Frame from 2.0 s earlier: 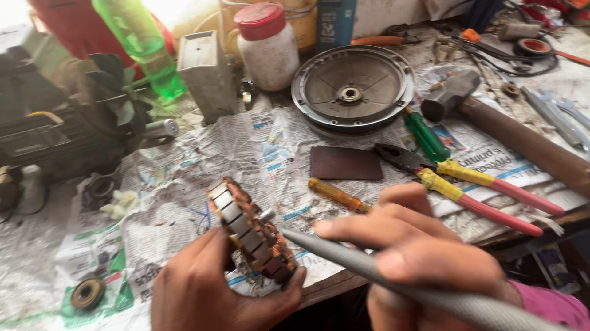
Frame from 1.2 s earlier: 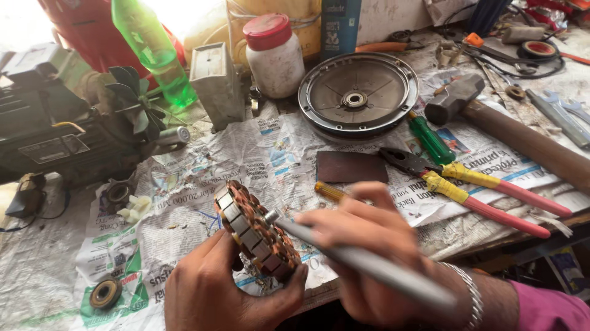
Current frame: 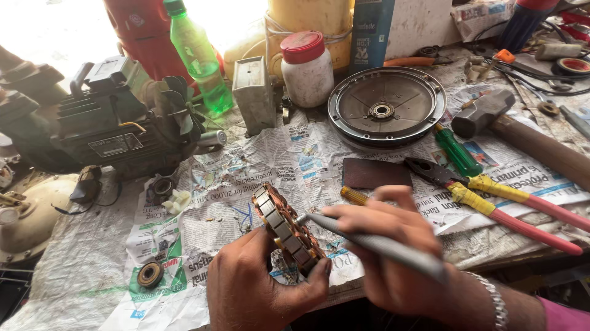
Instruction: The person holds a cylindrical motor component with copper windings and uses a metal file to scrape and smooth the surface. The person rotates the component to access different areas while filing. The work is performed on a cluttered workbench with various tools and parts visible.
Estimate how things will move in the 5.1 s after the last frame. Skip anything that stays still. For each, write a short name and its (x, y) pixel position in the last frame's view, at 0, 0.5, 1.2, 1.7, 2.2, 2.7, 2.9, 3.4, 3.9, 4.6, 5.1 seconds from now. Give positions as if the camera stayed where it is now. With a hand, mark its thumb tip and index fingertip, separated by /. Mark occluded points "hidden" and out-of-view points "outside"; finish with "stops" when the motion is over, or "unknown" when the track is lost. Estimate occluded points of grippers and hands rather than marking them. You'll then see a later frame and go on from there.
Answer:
round motor stator with copper windings and shaft: (288, 229) (290, 230) (294, 227) (299, 226) (303, 212) (302, 222) (282, 225) (299, 230) (304, 226) (303, 223) (296, 226)
round grey metal file: (378, 246) (377, 255) (398, 235) (382, 201) (373, 185) (386, 181) (369, 171) (465, 166) (436, 219) (444, 251) (414, 247)
left hand: (324, 264)/(289, 239) (325, 265)/(288, 243) (333, 261)/(290, 241) (355, 263)/(282, 218) (274, 240)/(221, 206) (311, 239)/(259, 186) (312, 233)/(252, 176) (357, 280)/(274, 185) (353, 274)/(288, 177) (351, 270)/(287, 183) (341, 269)/(280, 188)
right hand: (352, 246)/(352, 236) (342, 245)/(342, 232) (366, 230)/(372, 220) (365, 218)/(370, 207) (343, 222)/(366, 194) (367, 243)/(383, 201) (353, 220)/(367, 187) (424, 168)/(429, 148) (403, 220)/(398, 188) (381, 252)/(362, 212) (375, 228)/(379, 199)

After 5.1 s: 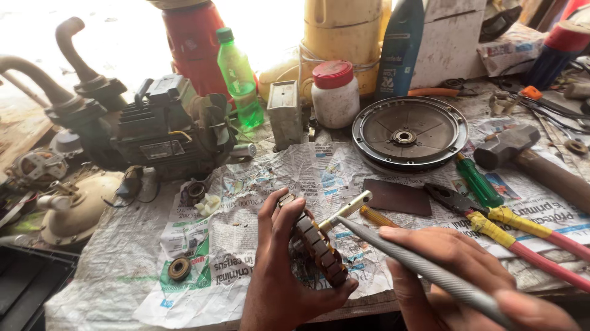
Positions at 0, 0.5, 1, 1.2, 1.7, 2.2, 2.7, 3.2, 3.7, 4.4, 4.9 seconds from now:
round motor stator with copper windings and shaft: (313, 239) (316, 236) (320, 236) (320, 238) (322, 235) (324, 246) (317, 243) (311, 239) stops
round grey metal file: (429, 271) (392, 229) (452, 278) (458, 277) (393, 225) (457, 285) (464, 280) (385, 228) (442, 284) (403, 243) (430, 282)
left hand: (354, 287)/(301, 201) (358, 284)/(301, 196) (361, 290)/(303, 196) (361, 288)/(307, 198) (356, 291)/(306, 196) (356, 288)/(300, 196) (353, 286)/(294, 190) (345, 279)/(283, 188) (357, 288)/(282, 185) (340, 278)/(273, 187) (346, 276)/(276, 191)
right hand: (391, 249)/(397, 221) (373, 248)/(422, 203) (439, 283)/(421, 267) (394, 257)/(388, 232) (400, 256)/(389, 220) (428, 283)/(401, 249) (434, 247)/(411, 217) (396, 257)/(390, 228) (423, 278)/(391, 238) (374, 261)/(379, 234) (391, 257)/(381, 236)

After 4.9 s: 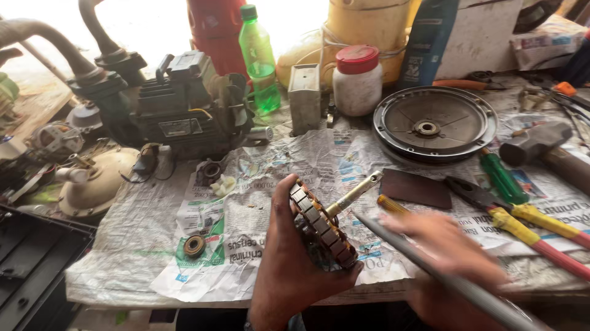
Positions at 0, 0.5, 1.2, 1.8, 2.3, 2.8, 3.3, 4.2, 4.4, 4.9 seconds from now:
round grey metal file: (442, 276) (441, 277) (449, 292) (433, 287) (420, 272) (413, 259) (452, 291) (446, 280) (439, 267) (435, 275)
left hand: (357, 264)/(290, 176) (360, 273)/(303, 180) (353, 266)/(295, 169) (352, 263)/(290, 167) (364, 268)/(285, 175) (368, 268)/(292, 177) (367, 269)/(296, 177) (362, 267)/(291, 177) (358, 264)/(283, 174) (361, 265)/(291, 173)
right hand: (403, 249)/(395, 228) (430, 271)/(417, 236) (453, 300)/(434, 262) (425, 284)/(429, 275) (402, 264)/(411, 256) (395, 264)/(409, 253) (406, 261)/(424, 247) (436, 266)/(430, 247) (411, 265)/(422, 248) (419, 270)/(440, 263)

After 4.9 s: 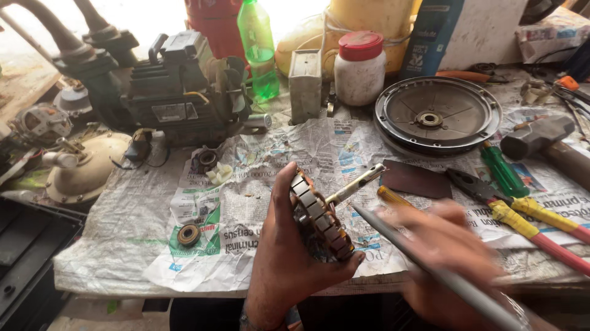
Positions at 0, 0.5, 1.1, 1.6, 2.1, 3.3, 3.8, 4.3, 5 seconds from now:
round motor stator with copper windings and shaft: (321, 215) (323, 212) (325, 216) (337, 218) (338, 225) (332, 217) (335, 218) (341, 219) (348, 216)
round grey metal file: (433, 267) (489, 247) (415, 198) (380, 211) (356, 207) (347, 203) (351, 209) (351, 207) (356, 200)
left hand: (359, 256)/(290, 162) (375, 259)/(289, 177) (381, 247)/(308, 181) (366, 229)/(329, 195) (363, 232)/(334, 196) (348, 217)/(332, 194) (348, 218)/(330, 191) (349, 218)/(335, 196) (354, 217)/(334, 186)
right hand: (417, 262)/(439, 255) (441, 235)/(444, 202) (419, 219)/(416, 186) (392, 236)/(386, 191) (381, 242)/(367, 195) (363, 236)/(351, 189) (365, 245)/(357, 202) (364, 241)/(357, 198) (365, 231)/(363, 188)

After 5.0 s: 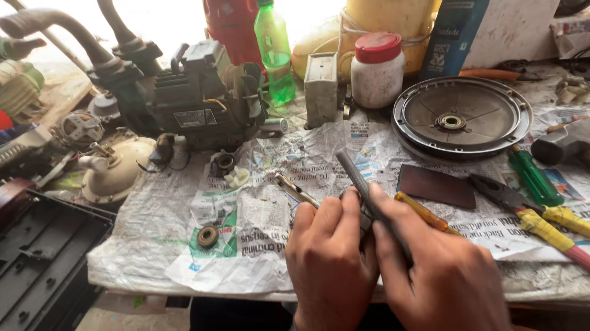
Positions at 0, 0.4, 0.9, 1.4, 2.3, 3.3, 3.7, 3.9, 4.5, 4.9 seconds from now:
round motor stator with copper windings and shaft: (363, 221) (366, 220) (365, 224) (356, 220) (348, 220) (342, 221) (344, 224) (350, 230) (344, 226) (345, 226)
round grey metal file: (372, 204) (379, 213) (373, 213) (372, 214) (363, 222) (369, 226) (362, 216) (362, 211) (363, 221) (362, 218)
left hand: (370, 222)/(350, 190) (374, 221)/(351, 189) (367, 219)/(351, 191) (369, 221)/(346, 194) (360, 223)/(347, 205) (362, 224)/(344, 204) (359, 228)/(348, 207) (355, 226)/(345, 212) (358, 225)/(344, 204) (357, 226)/(347, 207)
right hand: (381, 236)/(379, 192) (388, 242)/(386, 199) (387, 244)/(380, 200) (384, 236)/(380, 195) (375, 248)/(370, 206) (373, 242)/(366, 202) (373, 244)/(367, 202) (376, 241)/(368, 207) (373, 242)/(367, 204) (371, 247)/(366, 206)

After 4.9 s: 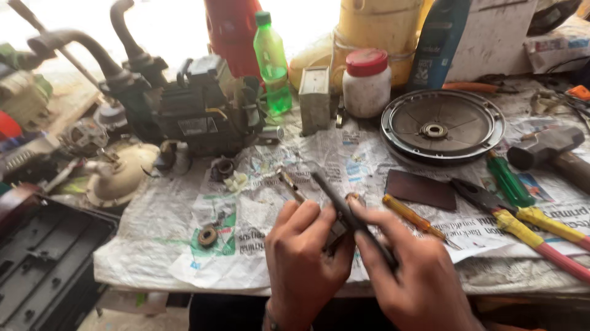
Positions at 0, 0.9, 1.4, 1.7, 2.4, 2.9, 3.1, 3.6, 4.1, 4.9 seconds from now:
round motor stator with copper windings and shaft: (337, 228) (333, 227) (332, 228) (331, 229) (333, 228) (331, 226) (338, 230) (351, 228) (347, 236) (348, 232)
round grey metal file: (354, 221) (351, 216) (351, 216) (348, 222) (347, 212) (346, 208) (355, 213) (376, 214) (359, 221) (360, 224)
left hand: (349, 228)/(339, 210) (343, 228)/(334, 200) (342, 230)/(332, 205) (342, 227)/(332, 202) (340, 230)/(327, 203) (342, 225)/(328, 201) (349, 229)/(334, 204) (366, 228)/(349, 201) (355, 236)/(341, 208) (351, 236)/(338, 200)
right hand: (363, 248)/(358, 209) (365, 243)/(363, 212) (367, 249)/(366, 215) (360, 252)/(358, 216) (364, 245)/(361, 213) (360, 235)/(358, 205) (362, 238)/(357, 202) (387, 238)/(380, 199) (372, 252)/(368, 208) (369, 254)/(365, 208)

